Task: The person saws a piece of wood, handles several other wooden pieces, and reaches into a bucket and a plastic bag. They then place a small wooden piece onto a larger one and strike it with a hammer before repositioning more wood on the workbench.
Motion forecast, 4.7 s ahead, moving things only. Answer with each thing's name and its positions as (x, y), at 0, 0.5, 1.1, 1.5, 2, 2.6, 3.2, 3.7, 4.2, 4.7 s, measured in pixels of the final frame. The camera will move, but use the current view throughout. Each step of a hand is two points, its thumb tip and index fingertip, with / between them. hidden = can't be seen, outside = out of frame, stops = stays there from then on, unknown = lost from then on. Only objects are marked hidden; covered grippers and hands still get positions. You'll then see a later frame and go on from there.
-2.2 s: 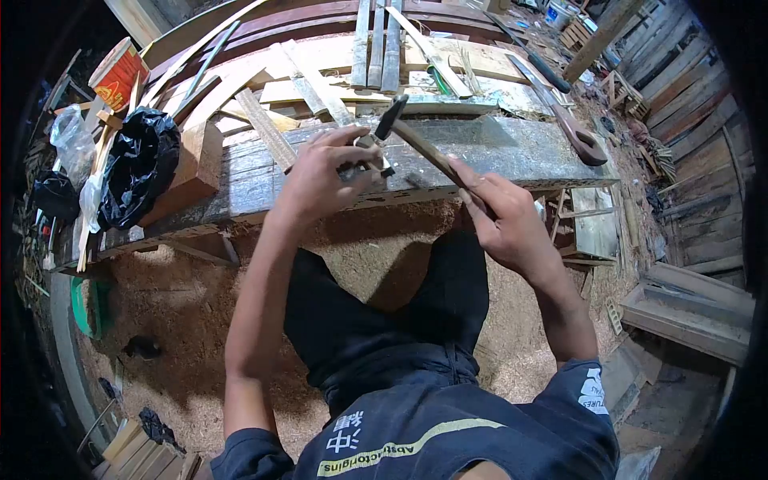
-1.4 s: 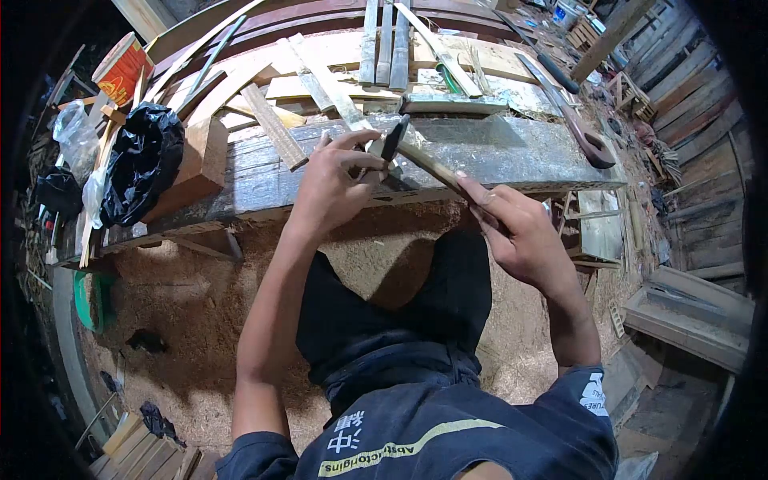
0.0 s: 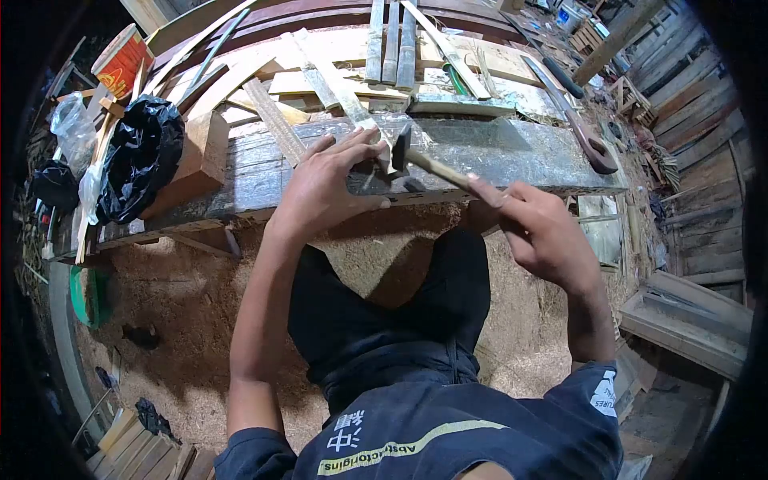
wooden-handled hammer: (446, 173) (438, 163) (449, 144) (447, 127) (454, 136) (456, 135) (461, 157) (458, 157) (459, 133) (457, 144)
left hand: (379, 202)/(378, 149) (384, 203)/(390, 163) (408, 197)/(367, 122) (403, 182)/(367, 129) (404, 182)/(369, 129) (404, 179)/(367, 130) (389, 180)/(378, 128) (372, 172)/(381, 128) (381, 173)/(378, 131) (385, 171)/(380, 131)
right hand: (505, 222)/(468, 180) (475, 208)/(460, 168) (490, 163)/(458, 133) (491, 139)/(452, 118) (496, 153)/(460, 125) (498, 156)/(467, 129) (504, 198)/(481, 155) (515, 187)/(474, 147) (515, 163)/(477, 121) (506, 164)/(469, 131)

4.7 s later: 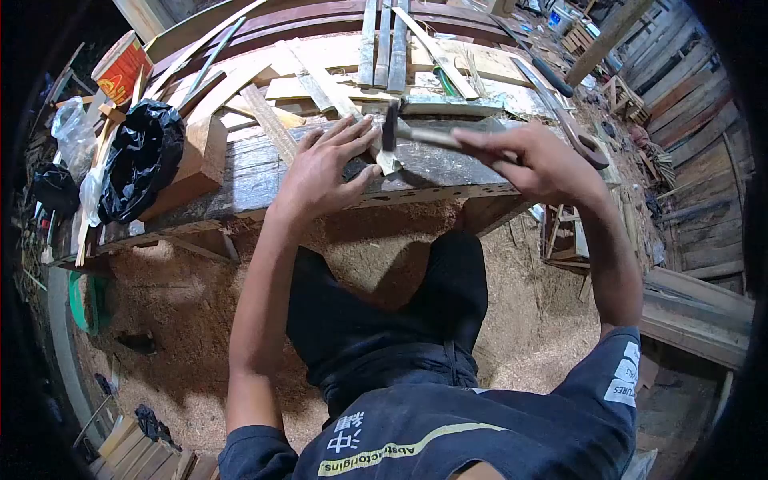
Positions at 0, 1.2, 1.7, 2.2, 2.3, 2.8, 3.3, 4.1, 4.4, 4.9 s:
wooden-handled hammer: (445, 140) (448, 150) (447, 147) (449, 140) (443, 178) (445, 152) (445, 145) (449, 117) (454, 108) (456, 158)
right hand: (493, 158)/(456, 128) (506, 165)/(466, 128) (492, 197)/(466, 153) (496, 193)/(471, 142) (497, 210)/(457, 171) (484, 170)/(454, 142) (486, 151)/(456, 135) (489, 132)/(462, 117) (490, 133)/(469, 112) (488, 191)/(481, 157)

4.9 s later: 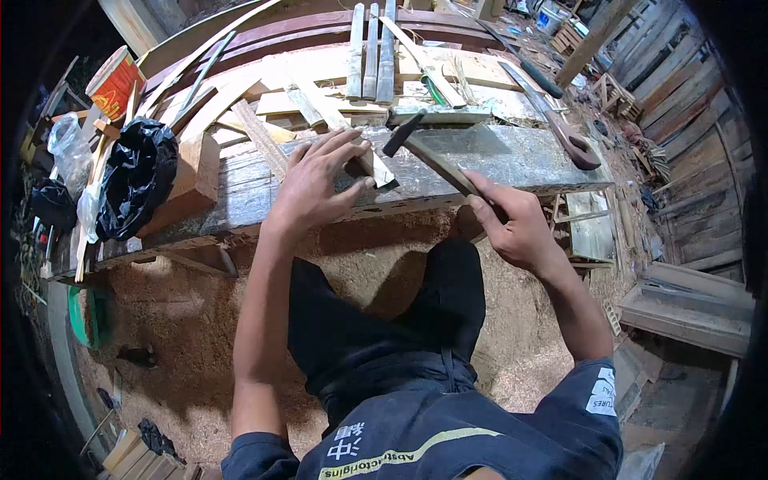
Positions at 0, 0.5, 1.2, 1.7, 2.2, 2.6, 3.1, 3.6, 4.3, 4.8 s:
wooden-handled hammer: (444, 168) (439, 162) (437, 169) (436, 172) (443, 166) (438, 151) (411, 151) (395, 145) (389, 140) (387, 143)
left hand: (368, 183)/(363, 149) (366, 169)/(359, 147) (360, 168)/(360, 151) (360, 168)/(362, 152) (360, 168)/(360, 148) (370, 180)/(371, 159) (369, 189)/(377, 177) stops
right hand: (477, 199)/(468, 166) (482, 195)/(458, 154) (477, 199)/(453, 161) (482, 206)/(454, 166) (500, 190)/(462, 154) (460, 180)/(457, 152) (407, 185)/(411, 171) (398, 179)/(405, 164) (392, 175)/(401, 157) (392, 177)/(403, 158)

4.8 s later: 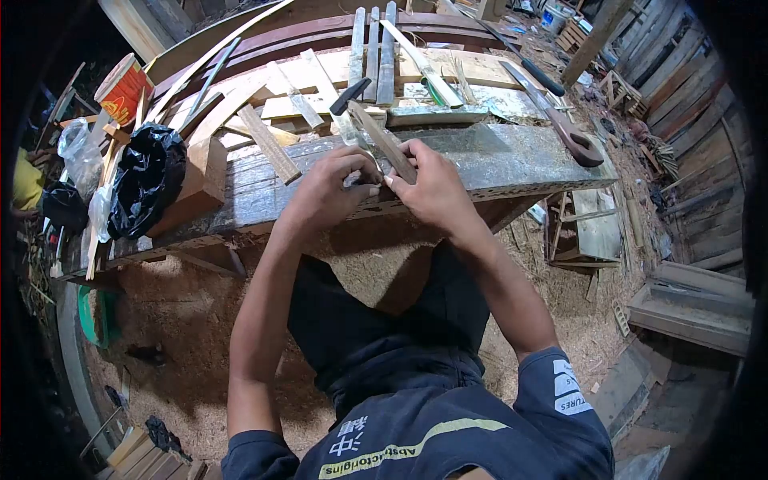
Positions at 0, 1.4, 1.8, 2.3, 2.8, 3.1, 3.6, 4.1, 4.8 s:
wooden-handled hammer: (385, 144) (435, 171) (435, 182) (435, 184) (439, 180) (437, 177) (435, 193) (433, 208) (448, 190)
left hand: (371, 191)/(374, 177) (348, 159)/(364, 144) (361, 158)/(361, 140) (364, 144)/(345, 112) (369, 144)/(354, 117) (369, 144)/(354, 116) (374, 147)/(354, 117) (382, 153)/(354, 118) (380, 154)/(354, 117)
right hand: (390, 176)/(401, 158) (465, 197)/(460, 173) (458, 204)/(454, 185) (456, 210)/(451, 194) (461, 205)/(451, 176) (453, 213)/(444, 184) (453, 220)/(448, 188) (445, 234)/(438, 200) (463, 224)/(461, 185)

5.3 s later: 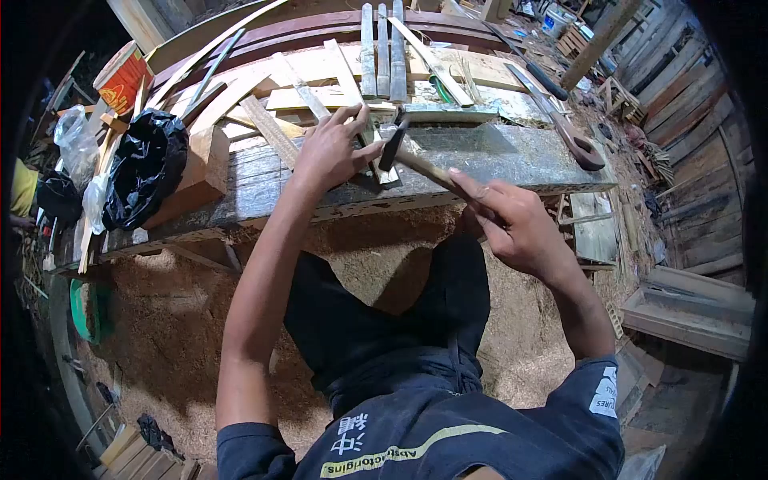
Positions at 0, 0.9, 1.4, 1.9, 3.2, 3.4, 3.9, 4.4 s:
wooden-handled hammer: (437, 175) (442, 160) (434, 179) (444, 179) (459, 192) (453, 192) (451, 176) (450, 170)
left hand: (384, 145)/(362, 109) (387, 148)/(361, 111) (386, 146)/(362, 109) (382, 140)/(365, 111) (377, 144)/(387, 121) (384, 142)/(379, 118) stops
right hand: (477, 214)/(453, 170) (486, 197)/(455, 150) (473, 211)/(449, 171) (471, 214)/(459, 178) (473, 222)/(473, 200) (473, 220)/(473, 190) (485, 203)/(471, 164) (486, 200)/(463, 164)

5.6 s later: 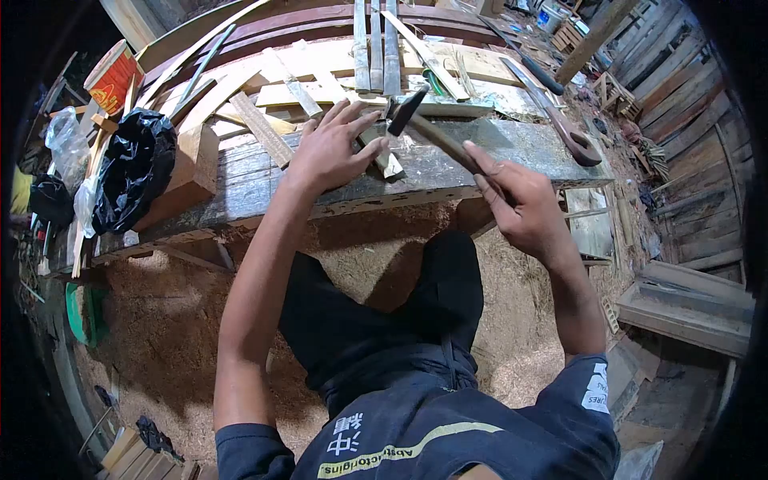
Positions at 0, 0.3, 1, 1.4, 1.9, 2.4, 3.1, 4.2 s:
wooden-handled hammer: (450, 146) (457, 157) (446, 168) (452, 163) (483, 109) (491, 91) (496, 149) (446, 184)
long pale wooden strip assembly: (343, 106) (342, 106) (307, 119) (312, 119) (320, 88) (332, 68) (400, 159) (378, 186)
left hand: (378, 143)/(369, 113) (356, 165)/(385, 140) (365, 141)/(372, 128) (370, 134)/(378, 123) (379, 107)/(394, 86) (426, 104)/(444, 67) (421, 153)/(394, 151) (396, 181)/(376, 178)
right hand: (478, 190)/(464, 149) (477, 190)/(473, 159) (458, 198)/(457, 167) (462, 190)/(463, 166) (469, 132)/(470, 132) (506, 109)/(498, 124) (530, 167)/(527, 161) (474, 200)/(472, 193)

